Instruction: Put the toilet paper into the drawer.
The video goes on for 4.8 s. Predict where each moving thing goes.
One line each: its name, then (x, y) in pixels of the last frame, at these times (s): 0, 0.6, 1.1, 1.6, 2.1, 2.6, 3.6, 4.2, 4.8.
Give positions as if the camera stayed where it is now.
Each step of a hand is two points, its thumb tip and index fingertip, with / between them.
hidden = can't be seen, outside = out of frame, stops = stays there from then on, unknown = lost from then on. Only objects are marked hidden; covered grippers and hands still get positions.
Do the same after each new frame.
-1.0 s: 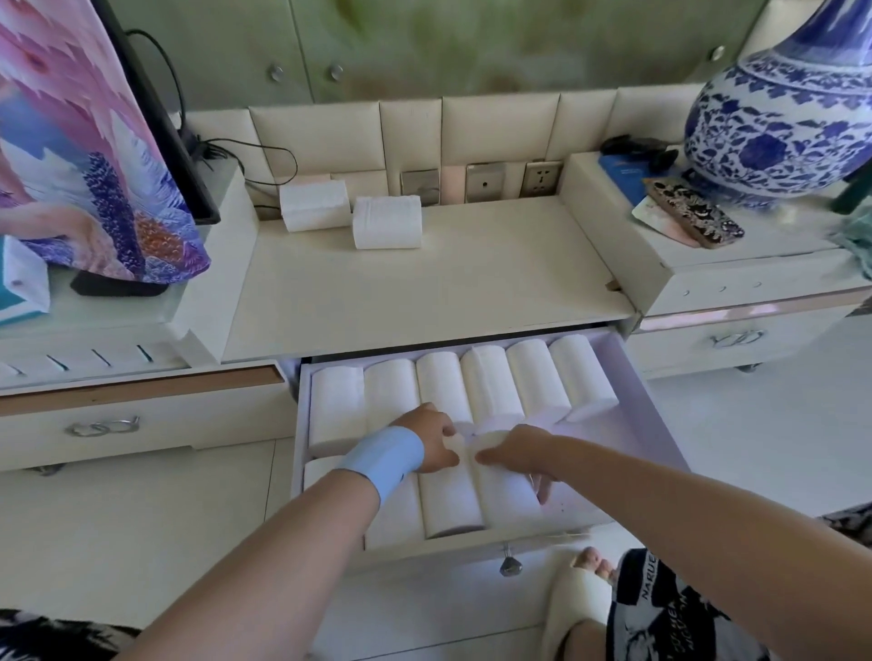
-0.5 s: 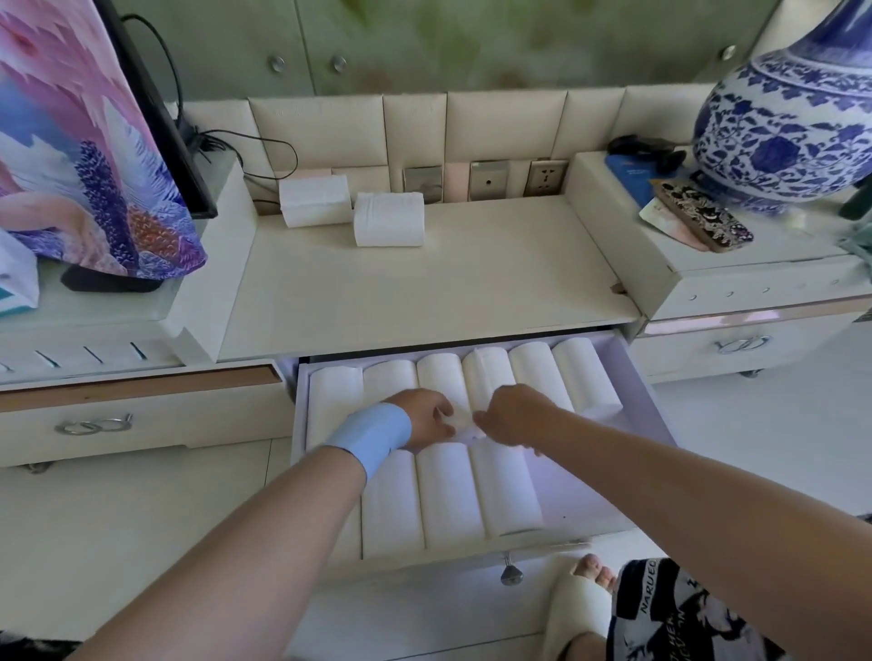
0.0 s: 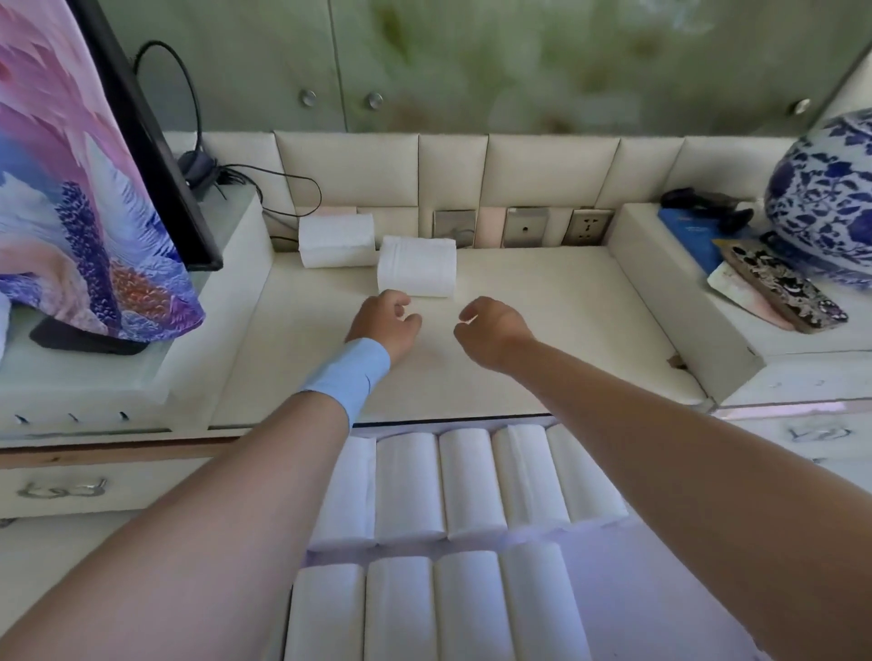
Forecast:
white toilet paper roll: (417, 267) (422, 283) (417, 328) (527, 487) (647, 598) (609, 605) hidden hidden (595, 597)
white toilet paper roll: (337, 240) (337, 240) (337, 240) (337, 240) (337, 240) (337, 240) (337, 240) (357, 262) (485, 327)
left hand: (414, 313)/(407, 300) (408, 285)/(395, 294) (420, 289)/(388, 283) (518, 437)/(506, 440) (572, 590)/(557, 536) (564, 597)/(548, 550) (317, 268)/(298, 256) (317, 247)/(318, 265) (496, 321)/(463, 309)
right hand: (465, 326)/(464, 318) (441, 309)/(478, 250) (417, 362)/(444, 368) (495, 499)/(524, 467) (622, 610)/(628, 583) (609, 596)/(626, 567) (381, 289)/(393, 266) (378, 258)/(393, 248) (466, 292)/(489, 309)

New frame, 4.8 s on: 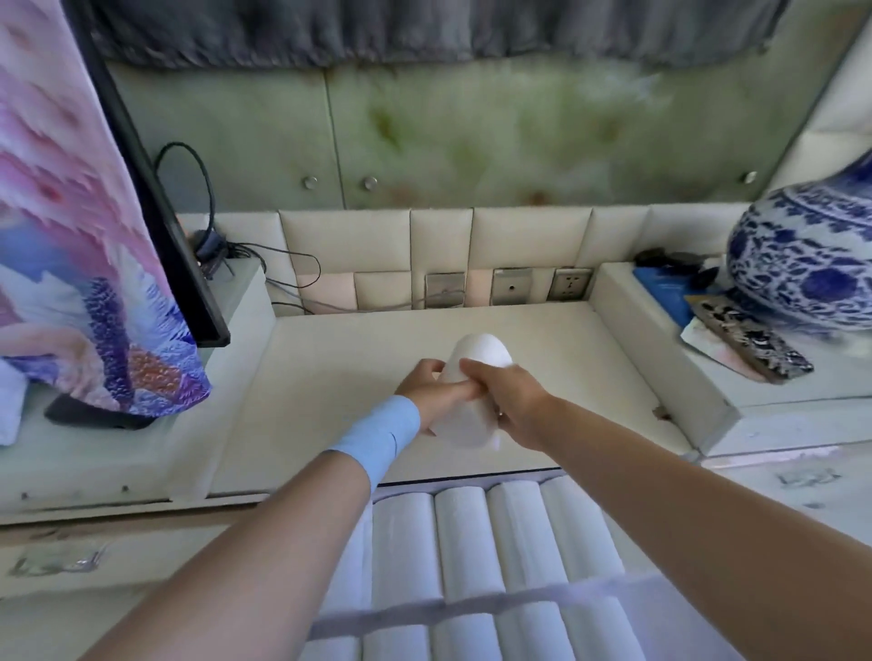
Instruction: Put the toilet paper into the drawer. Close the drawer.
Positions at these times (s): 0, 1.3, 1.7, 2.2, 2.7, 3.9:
white toilet paper roll: (473, 388) outside outside (686, 644) outside hidden
white drawer with lilac interior: (515, 589) (515, 589) (515, 589) (515, 589) (515, 589) (473, 501)
left hand: (483, 383)/(452, 370) (632, 660)/(618, 602) outside/(617, 599) outside/(609, 600) (545, 650)/(533, 572) (432, 534)/(431, 545)
right hand: (453, 357)/(477, 368) (664, 659)/(678, 647) (680, 649)/(663, 620) outside/(679, 607) outside/(519, 624) (548, 546)/(532, 550)

